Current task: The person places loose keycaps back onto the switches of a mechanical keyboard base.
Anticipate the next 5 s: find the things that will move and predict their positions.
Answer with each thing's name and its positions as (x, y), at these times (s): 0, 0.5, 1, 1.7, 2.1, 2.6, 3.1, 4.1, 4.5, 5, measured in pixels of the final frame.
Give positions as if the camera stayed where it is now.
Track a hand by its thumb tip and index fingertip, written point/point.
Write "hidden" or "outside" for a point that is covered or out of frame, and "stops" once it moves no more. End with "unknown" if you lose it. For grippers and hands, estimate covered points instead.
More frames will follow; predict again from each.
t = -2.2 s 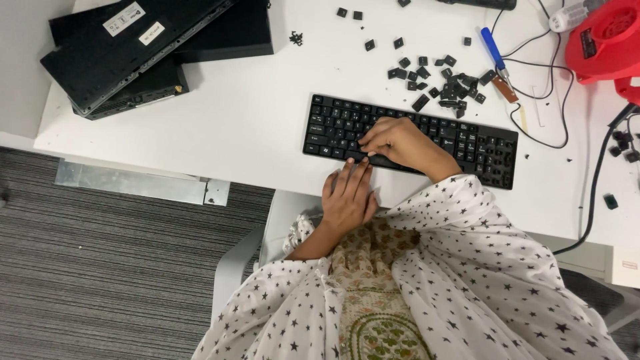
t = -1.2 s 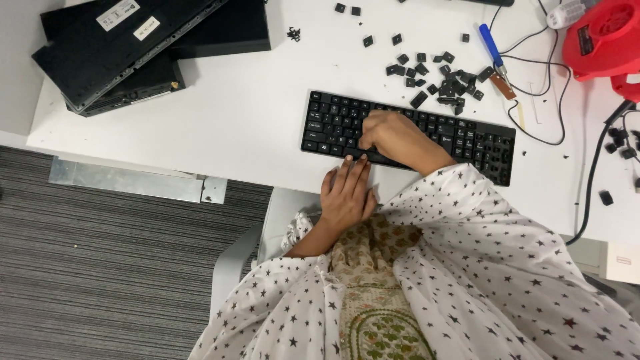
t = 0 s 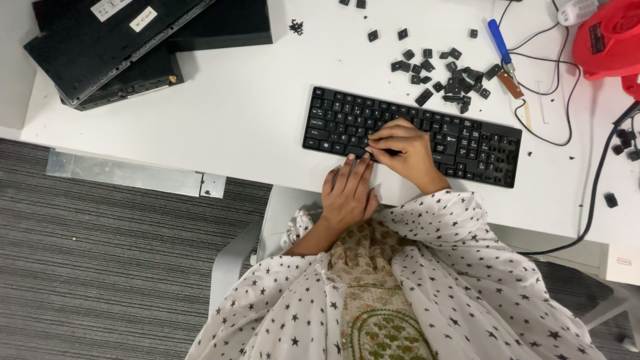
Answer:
black keycap: (408, 55) (408, 55) (408, 55) (408, 55) (408, 55) (408, 55) (408, 55) (375, 70) (331, 131) (328, 131)
right hand: (370, 147)/(372, 141) (367, 148)/(369, 141) (382, 161)/(368, 144) (366, 150)/(365, 141) (366, 153)/(363, 144) (372, 152)/(365, 146) (363, 143)/(372, 128) (381, 70)/(377, 66) (337, 131)/(333, 129) (333, 131)/(327, 131)

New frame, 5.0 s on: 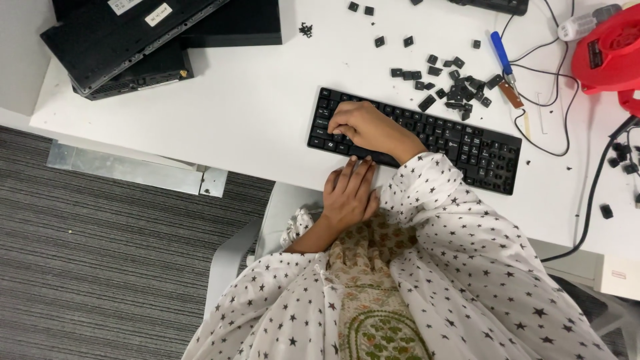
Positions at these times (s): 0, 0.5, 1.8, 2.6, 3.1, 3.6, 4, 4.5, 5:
right hand: (336, 133)/(330, 132) (332, 139)/(335, 131) (336, 142)/(338, 134) (334, 137)/(332, 132) (333, 136)/(335, 131) (338, 136)/(336, 135) (436, 155)/(438, 149) (501, 175)/(506, 172) (474, 152)/(477, 144)

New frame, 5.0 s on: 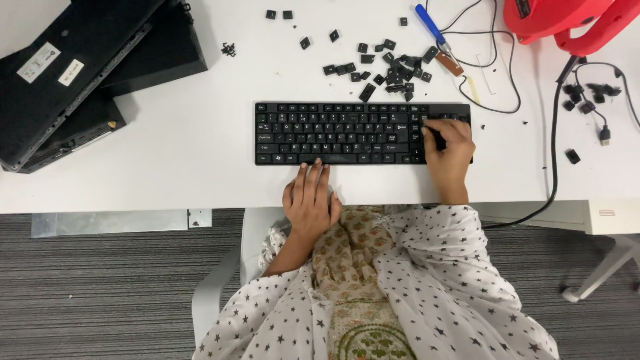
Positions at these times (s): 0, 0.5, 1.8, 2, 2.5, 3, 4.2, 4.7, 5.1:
black keycap: hidden hidden (535, 135) (493, 142) (455, 125) (461, 128) (449, 122) stops
left hand: (331, 193)/(323, 167) (330, 190)/(325, 167) (335, 190)/(333, 168) (338, 188)/(334, 167) (339, 189)/(333, 167) (338, 189)/(334, 168) (338, 189)/(335, 167) (337, 189)/(334, 168) (352, 181)/(343, 160)
right hand: (427, 130)/(427, 122) (437, 86)/(437, 78) (529, 140)/(539, 133) (485, 147)/(492, 139) (450, 129)/(459, 125) (459, 133)/(463, 125) (448, 122)/(454, 118) (450, 126)/(455, 119) (451, 128)/(453, 121)

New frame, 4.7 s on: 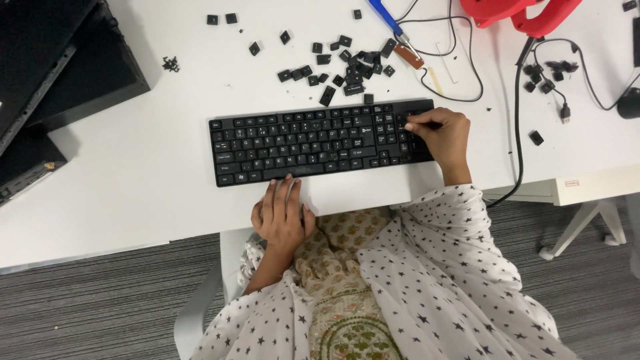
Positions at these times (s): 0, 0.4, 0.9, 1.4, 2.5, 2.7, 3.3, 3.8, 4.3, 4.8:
black keycap: (408, 121) (407, 122) (408, 123) (409, 123) (410, 123) (412, 119) (389, 124) stops
black keycap: hidden hidden hidden hidden hidden hidden (377, 71) (398, 117) (402, 128) (400, 133)
left hand: (300, 202)/(295, 181) (315, 192)/(302, 172) (366, 171)/(345, 135) (365, 168)/(344, 134) (367, 169)/(346, 135) (365, 167)/(344, 135) (347, 175)/(329, 141) stops
right hand: (407, 124)/(412, 117) (408, 126)/(410, 118) (408, 127)/(411, 116) (411, 127)/(413, 120) (411, 129)/(416, 121) (416, 125)/(415, 118) (390, 80)/(383, 69) (398, 122)/(399, 109) (406, 138)/(404, 127) (403, 136)/(403, 125)

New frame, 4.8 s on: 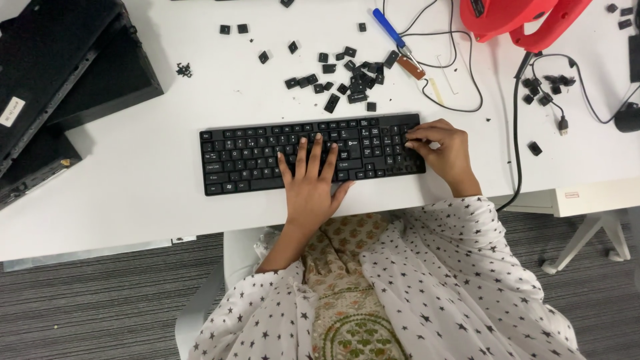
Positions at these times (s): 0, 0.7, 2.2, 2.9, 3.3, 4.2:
left hand: (352, 181)/(333, 148) (352, 182)/(332, 149) (351, 183)/(332, 150) (340, 183)/(328, 156) (432, 224)/(428, 199) (397, 236)/(409, 223)
right hand: (408, 143)/(409, 133) (405, 145)/(407, 140) (331, 95)/(325, 84) (366, 86)/(364, 74) (406, 85)/(407, 77) (375, 55)/(361, 46)

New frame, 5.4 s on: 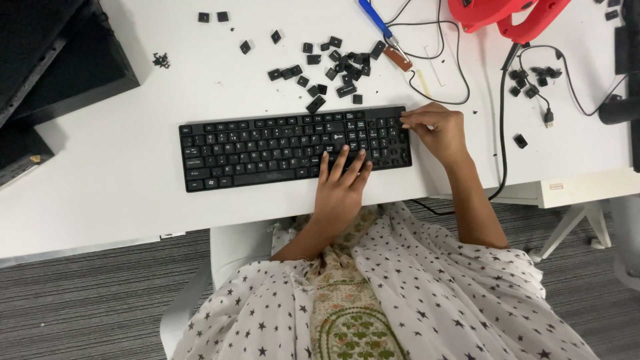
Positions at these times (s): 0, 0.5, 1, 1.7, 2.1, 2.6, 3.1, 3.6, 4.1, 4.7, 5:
black keycap: (325, 46) (325, 46) (325, 46) (325, 46) (322, 44) (403, 118) (403, 134) (400, 138) (399, 137) (399, 137) (374, 153)
left hand: (361, 180)/(368, 165) (360, 181)/(367, 166) (361, 182)/(367, 164) (357, 187)/(367, 167) (358, 191)/(368, 166) (364, 183)/(369, 167) (361, 183)/(369, 167) (360, 184)/(367, 168) (359, 182)/(367, 167) (359, 182)/(366, 168) (363, 184)/(355, 159)
right hand: (407, 123)/(405, 117) (407, 119)/(402, 116) (410, 123)/(400, 121) (367, 72)/(355, 68) (327, 47)/(322, 36) (407, 122)/(405, 114) (407, 136)/(409, 128) (403, 138)/(406, 131) (404, 135)/(407, 128) (402, 139)/(407, 135) (380, 152)/(382, 146)

